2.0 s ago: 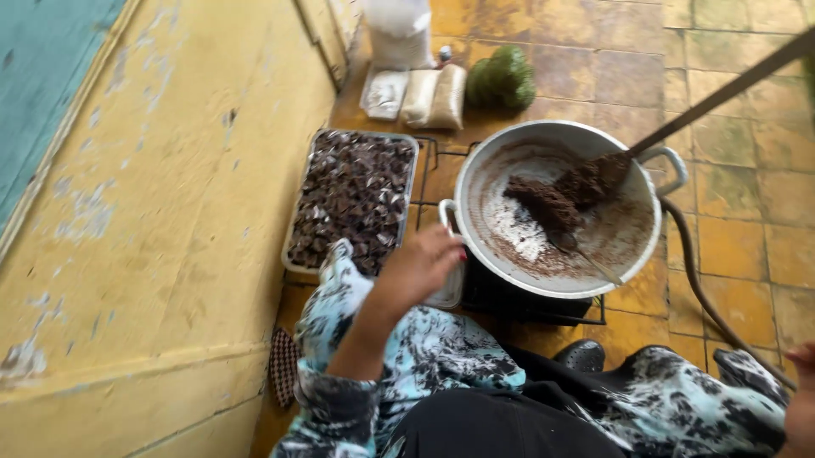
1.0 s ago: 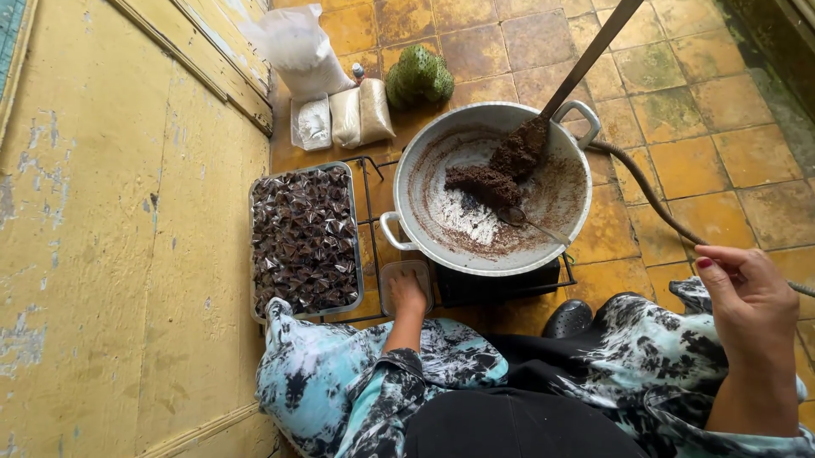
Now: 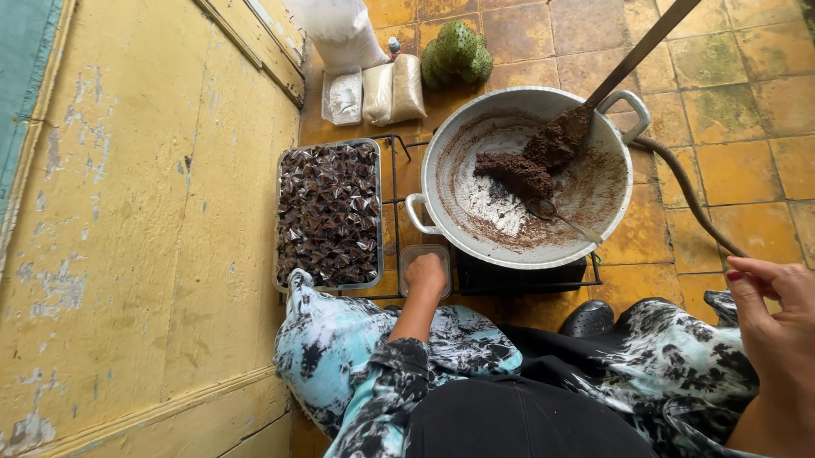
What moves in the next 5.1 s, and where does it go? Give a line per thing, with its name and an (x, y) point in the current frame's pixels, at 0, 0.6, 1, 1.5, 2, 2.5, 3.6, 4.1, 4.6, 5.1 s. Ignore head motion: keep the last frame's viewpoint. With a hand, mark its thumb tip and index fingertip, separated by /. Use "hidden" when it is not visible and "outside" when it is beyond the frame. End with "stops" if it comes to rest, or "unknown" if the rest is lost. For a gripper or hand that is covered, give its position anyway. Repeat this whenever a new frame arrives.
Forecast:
metal spoon: (568, 223) (568, 223) (561, 222) (528, 187) (501, 175) (502, 175) (507, 196) (511, 199) (514, 207) (503, 206)
clear plastic wrapper: (425, 263) (427, 195) hidden hidden hidden hidden hidden hidden hidden hidden
left hand: (434, 275)/(436, 272) (433, 199)/(437, 171) (412, 193)/(412, 155) (404, 182)/(413, 166) (403, 173)/(410, 158) (408, 176)/(416, 160) (408, 181)/(419, 164) (405, 183)/(419, 164) (404, 184)/(419, 164) (412, 184)/(426, 165)
right hand: (731, 273)/(734, 259) (597, 264)/(595, 252) (569, 223)/(572, 222) (534, 204)/(532, 187) (511, 195)/(508, 180) (513, 197)/(510, 181) (518, 205)/(512, 194) (524, 210)/(517, 199) (526, 220)/(518, 208) (511, 225)/(503, 212)

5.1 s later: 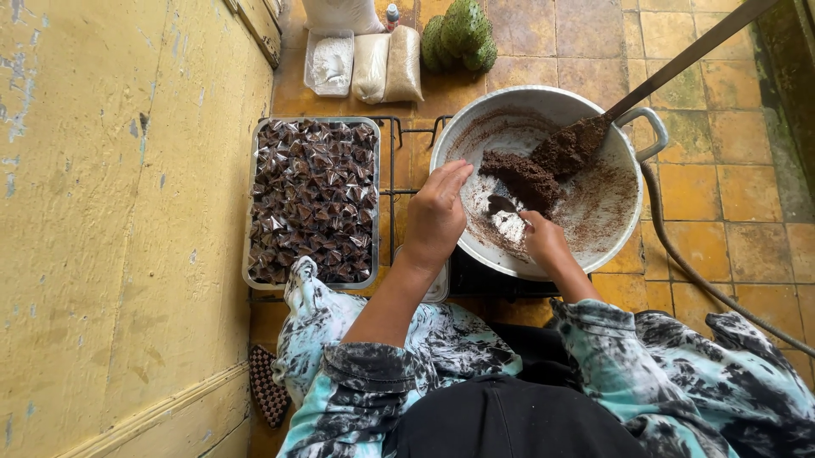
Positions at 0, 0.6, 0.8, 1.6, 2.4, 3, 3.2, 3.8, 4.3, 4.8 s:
metal spoon: (520, 212) (542, 212) (531, 218) (532, 236) (540, 228) (528, 239) (529, 242) (538, 239) (541, 232) (570, 241)
small lump of brown paste: (497, 205) (522, 204) (509, 211) (511, 232) (506, 207) (494, 214) (490, 215) (490, 218) (492, 216) (496, 221)
left hand: (451, 186)/(473, 166) (450, 186)/(470, 167) (454, 184)/(471, 168) (457, 192)/(474, 178) (491, 234)/(485, 195) (488, 230)/(480, 194) (486, 229)/(479, 194) (484, 230)/(476, 190) (481, 231)/(474, 191) (479, 220)/(473, 194)
right hand: (527, 234)/(516, 218) (551, 215)/(549, 213) (546, 231)/(535, 217) (542, 253)/(530, 242) (548, 254)/(543, 234) (531, 259)/(530, 237) (529, 260)/(529, 239) (542, 255)/(541, 236) (545, 255)/(548, 234) (576, 245)/(572, 241)

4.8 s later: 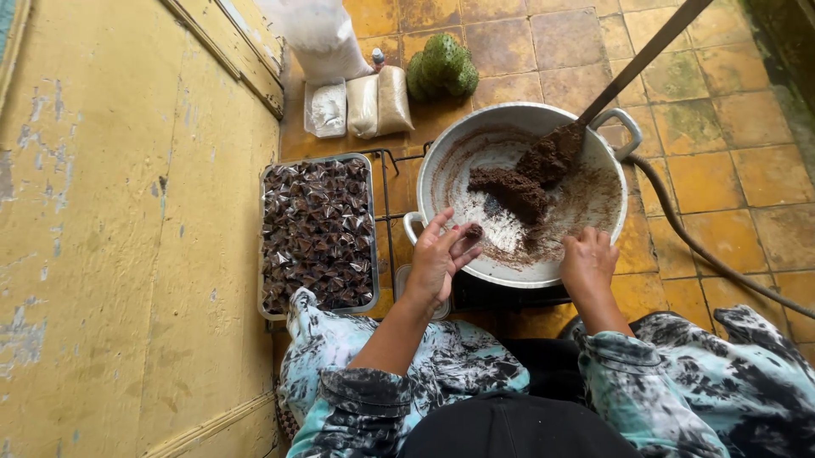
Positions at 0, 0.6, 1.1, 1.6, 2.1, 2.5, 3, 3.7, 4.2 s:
metal spoon: (559, 244) (579, 237) stops
clear plastic wrapper: (467, 237) (488, 254) (497, 251) (505, 256) (497, 245) (504, 241) (513, 246) (524, 266) (529, 269)
small lump of brown paste: (472, 233) (488, 249) (499, 251) (509, 255) (499, 243) (507, 238) (513, 245) (525, 266) (529, 269)
left hand: (455, 234)/(450, 210) (475, 243)/(476, 237) (486, 250)/(487, 240) (509, 267)/(515, 244) (498, 249)/(506, 233) (505, 242)/(510, 228) (509, 248)/(512, 232) (519, 266)/(529, 249) (524, 270)/(530, 253)
right hand: (567, 247)/(564, 244) (503, 256)/(501, 241) (514, 255)/(503, 237) (530, 257)/(524, 232) (517, 255)/(519, 249) (525, 253)/(528, 249) (532, 252)/(534, 252) (545, 259)/(519, 228) (549, 263)/(520, 225)

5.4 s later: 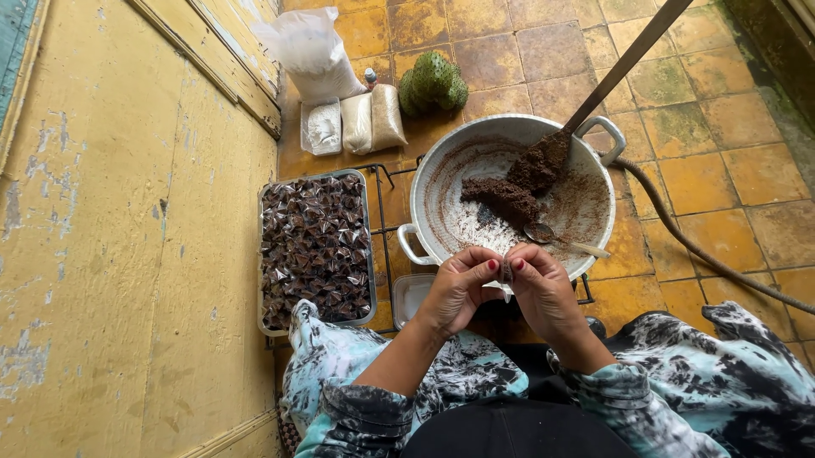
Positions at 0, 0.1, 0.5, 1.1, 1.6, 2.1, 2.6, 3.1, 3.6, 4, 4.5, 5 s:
clear plastic wrapper: (504, 275) (505, 275) (507, 274) (498, 261) (502, 261) (513, 260) (518, 255) (514, 259) (509, 253) stops
small lump of brown paste: (504, 271) (507, 270) (509, 270) (498, 261) (502, 261) (513, 260) (518, 255) (514, 259) (509, 253) stops
left hand: (494, 260)/(500, 257) (496, 261)/(500, 259) (499, 263)/(504, 258) (490, 255)/(495, 246) (493, 257)/(497, 248) (506, 258)/(509, 247) (512, 254)/(514, 246) (498, 251)/(507, 242) (502, 254)/(504, 242) (496, 250)/(497, 235) (494, 253)/(489, 234) (498, 256)/(498, 247)
right hand: (517, 259)/(512, 262) (517, 259)/(513, 263) (519, 255)/(514, 261) (509, 270)/(507, 247) (511, 267)/(510, 250) (528, 261)/(520, 251) (530, 257)/(525, 247) (532, 253)/(524, 248) (519, 252)/(515, 247) (532, 241)/(505, 231) (518, 248)/(511, 246) (513, 254)/(509, 250)

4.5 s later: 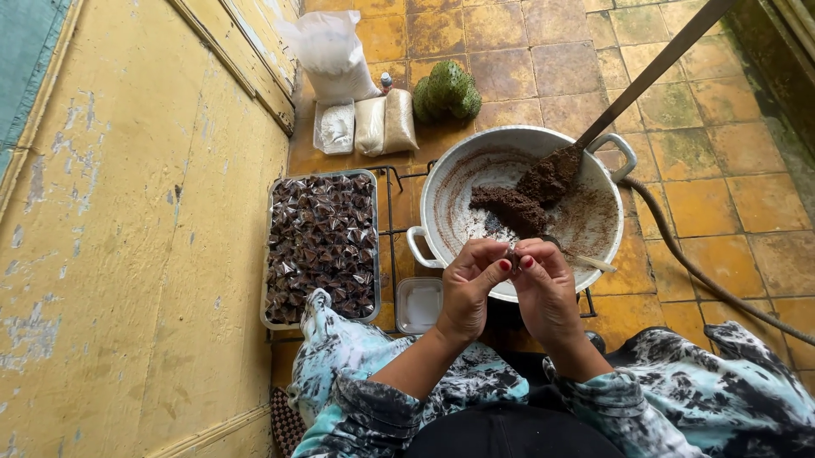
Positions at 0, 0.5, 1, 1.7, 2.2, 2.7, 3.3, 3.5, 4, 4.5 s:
clear plastic wrapper: (514, 261) (515, 262) (512, 253) (403, 230) (345, 203) hidden hidden hidden hidden hidden
small lump of brown paste: (514, 261) (515, 262) (460, 246) (403, 230) (345, 203) hidden hidden hidden hidden hidden
left hand: (505, 259)/(501, 241) (509, 262)/(509, 253) (505, 259)/(503, 251) (447, 275)/(444, 260) (419, 270)/(416, 260) (327, 233)/(330, 222) (350, 233)/(344, 218) (352, 231)/(347, 218) (360, 230)/(358, 218) (354, 228)/(353, 218)
right hand: (529, 256)/(521, 253) (524, 261)/(520, 257) (521, 259)/(520, 255) (413, 229)/(404, 218) (352, 201)/(345, 194) (386, 207)/(380, 189) (401, 251)/(394, 236) (400, 266)/(393, 252) (416, 307)/(412, 292) (424, 307)/(419, 303)

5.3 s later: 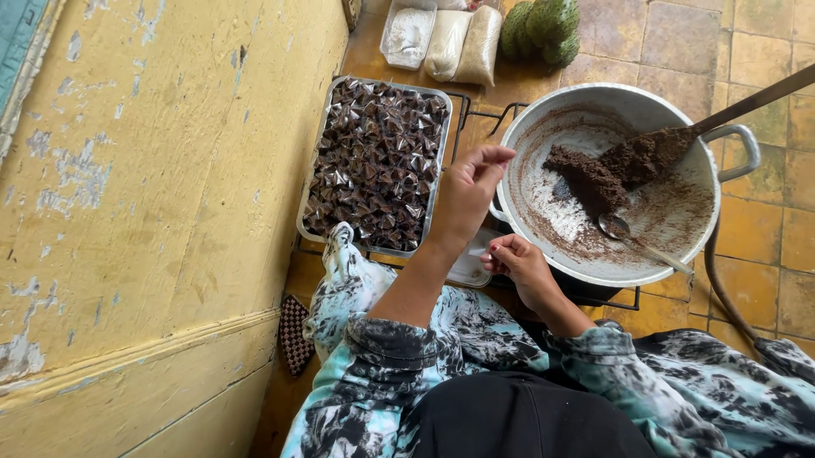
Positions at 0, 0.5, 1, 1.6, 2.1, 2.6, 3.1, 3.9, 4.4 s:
metal spoon: (646, 247) (646, 247) (631, 244) (600, 191) (570, 181) (565, 186) (587, 207) (569, 227) (639, 233)
clear plastic wrapper: (481, 254) (567, 214) (578, 164) hidden hidden hidden hidden hidden (554, 199)
small lump of brown paste: hidden hidden hidden hidden hidden (543, 172) (564, 196) (545, 216) (624, 201)
left hand: (503, 170)/(513, 156) (545, 196)/(553, 195) (568, 154)/(562, 118) (547, 148)/(562, 133) (542, 140)/(556, 124) (540, 144)/(557, 128) (544, 152)/(563, 137) (550, 159)/(568, 147) (554, 215)/(563, 188)
right hand: (493, 247)/(491, 246) (582, 232)/(579, 222) (642, 253)/(644, 253) (599, 213)/(598, 193) (575, 204)/(575, 182) (577, 215)/(569, 193) (595, 232)/(588, 210) (582, 247)/(571, 231) (648, 260)/(642, 237)

